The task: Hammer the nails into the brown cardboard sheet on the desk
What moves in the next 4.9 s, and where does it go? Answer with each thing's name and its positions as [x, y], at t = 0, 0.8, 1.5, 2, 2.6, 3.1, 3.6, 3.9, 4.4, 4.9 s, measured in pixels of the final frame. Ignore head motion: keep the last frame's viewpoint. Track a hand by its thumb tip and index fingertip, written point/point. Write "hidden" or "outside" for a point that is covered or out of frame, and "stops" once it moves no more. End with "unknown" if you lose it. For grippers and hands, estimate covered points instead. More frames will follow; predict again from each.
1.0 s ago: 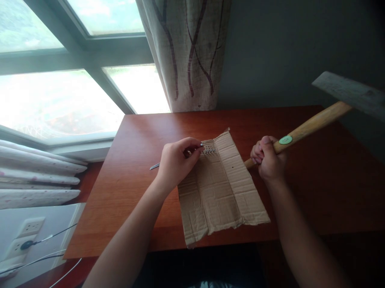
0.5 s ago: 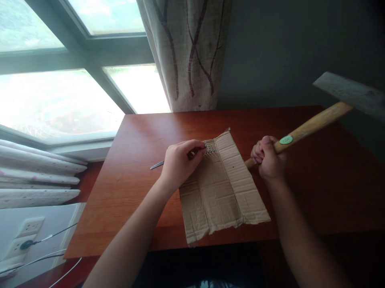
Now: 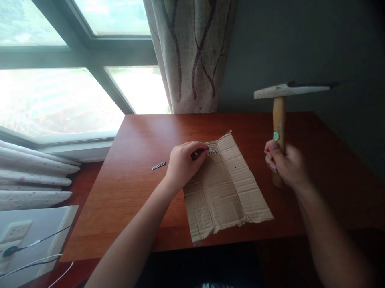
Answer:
hammer with wooden handle: [279, 120] [244, 140] [245, 140] [240, 146] [247, 149] [241, 151] [243, 152] [241, 151] [237, 155] [265, 145]
left hand: [206, 152]/[208, 152] [205, 153]/[209, 153] [204, 153]/[209, 152] [205, 154]/[208, 154] [222, 189]/[224, 182] stops
right hand: [270, 143]/[268, 153] [265, 161]/[284, 170] [261, 159]/[283, 170] [259, 164]/[279, 175] [261, 169]/[281, 181] [258, 170]/[275, 181] [256, 171]/[274, 182] stops

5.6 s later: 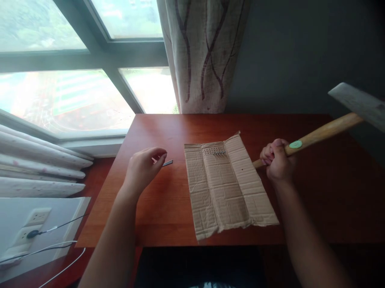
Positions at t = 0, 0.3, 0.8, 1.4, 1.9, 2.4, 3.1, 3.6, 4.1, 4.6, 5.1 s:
hammer with wooden handle: [334, 127] [335, 132] [341, 135] [342, 136] [343, 135] [344, 135] [346, 135] [345, 135] [346, 135] [346, 135] [343, 136]
small steel nail: hidden hidden [170, 160] [168, 157] [170, 156] [166, 152] [210, 148] stops
left hand: [165, 155]/[166, 156] [164, 164]/[165, 165] [167, 164]/[166, 166] [168, 161]/[166, 157] [169, 158]/[169, 160] [166, 155]/[165, 155] [209, 151]/[208, 151] [210, 150]/[210, 151] stops

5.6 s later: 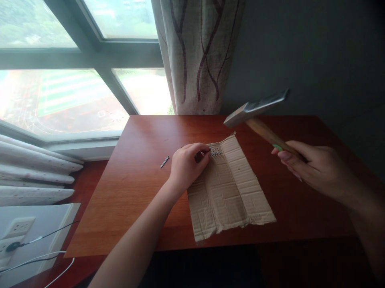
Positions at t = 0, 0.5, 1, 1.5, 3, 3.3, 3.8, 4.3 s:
hammer with wooden handle: [265, 132] [243, 143] [243, 142] [243, 142] [242, 149] stops
left hand: [207, 153]/[208, 154] [207, 154]/[209, 154] [207, 153]/[209, 154] [207, 153]/[209, 153] [205, 154]/[207, 151] [215, 175]/[217, 174] [217, 177]/[218, 175] [217, 177]/[218, 175]
right hand: [275, 155]/[275, 159] [269, 160]/[282, 171] [266, 162]/[280, 172] [268, 159]/[284, 170] [264, 165]/[279, 176] [267, 165]/[282, 176] [264, 166]/[288, 179] [264, 168]/[285, 180]

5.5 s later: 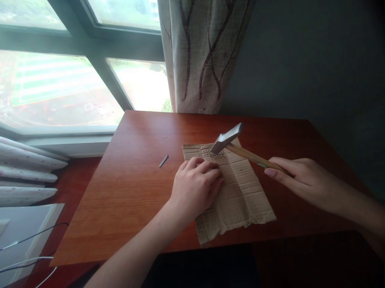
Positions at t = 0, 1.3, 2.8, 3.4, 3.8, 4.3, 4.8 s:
hammer with wooden handle: [244, 154] [311, 132] [321, 139] stops
left hand: [221, 177]/[221, 176] [219, 177]/[221, 175] [166, 159]/[162, 164] stops
right hand: [261, 171]/[278, 183] [275, 145]/[280, 161] [276, 144]/[272, 158] [276, 144]/[272, 159] unknown

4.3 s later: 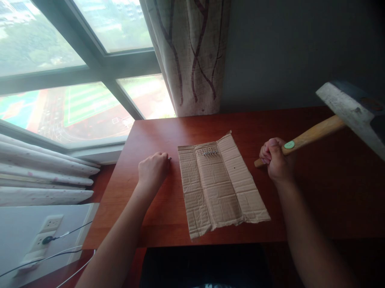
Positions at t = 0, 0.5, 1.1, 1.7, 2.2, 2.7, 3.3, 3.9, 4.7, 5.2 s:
hammer with wooden handle: [323, 128] [323, 128] [323, 128] [324, 128] [325, 128] [325, 128] [270, 119] [234, 143] [229, 142] [231, 145]
small steel nail: [169, 158] [168, 158] [167, 147] [200, 150] stops
left hand: [170, 159]/[165, 165] [168, 159]/[164, 165] [171, 149]/[169, 148] [198, 153]/[199, 154] [199, 152]/[199, 154] stops
right hand: [270, 139]/[270, 154] [269, 138]/[270, 155] [269, 139]/[270, 155] [270, 139]/[269, 153] [271, 139]/[270, 154] [270, 139]/[270, 154] [267, 144]/[270, 150] [258, 162]/[281, 175] [250, 159]/[275, 171] [252, 160]/[274, 173]

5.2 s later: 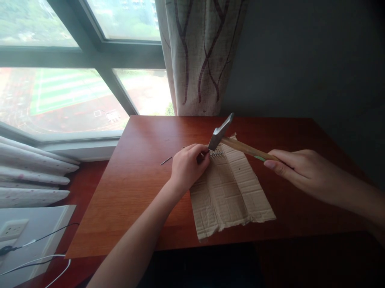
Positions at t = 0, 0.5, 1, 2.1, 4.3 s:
hammer with wooden handle: [240, 146] [243, 146] [239, 148] [236, 153] hidden
left hand: [206, 154]/[208, 155] [221, 180]/[224, 177] [223, 183]/[226, 180] stops
right hand: [262, 162]/[279, 174] [266, 163]/[284, 176] [261, 166]/[281, 178] [255, 167]/[273, 179] unknown

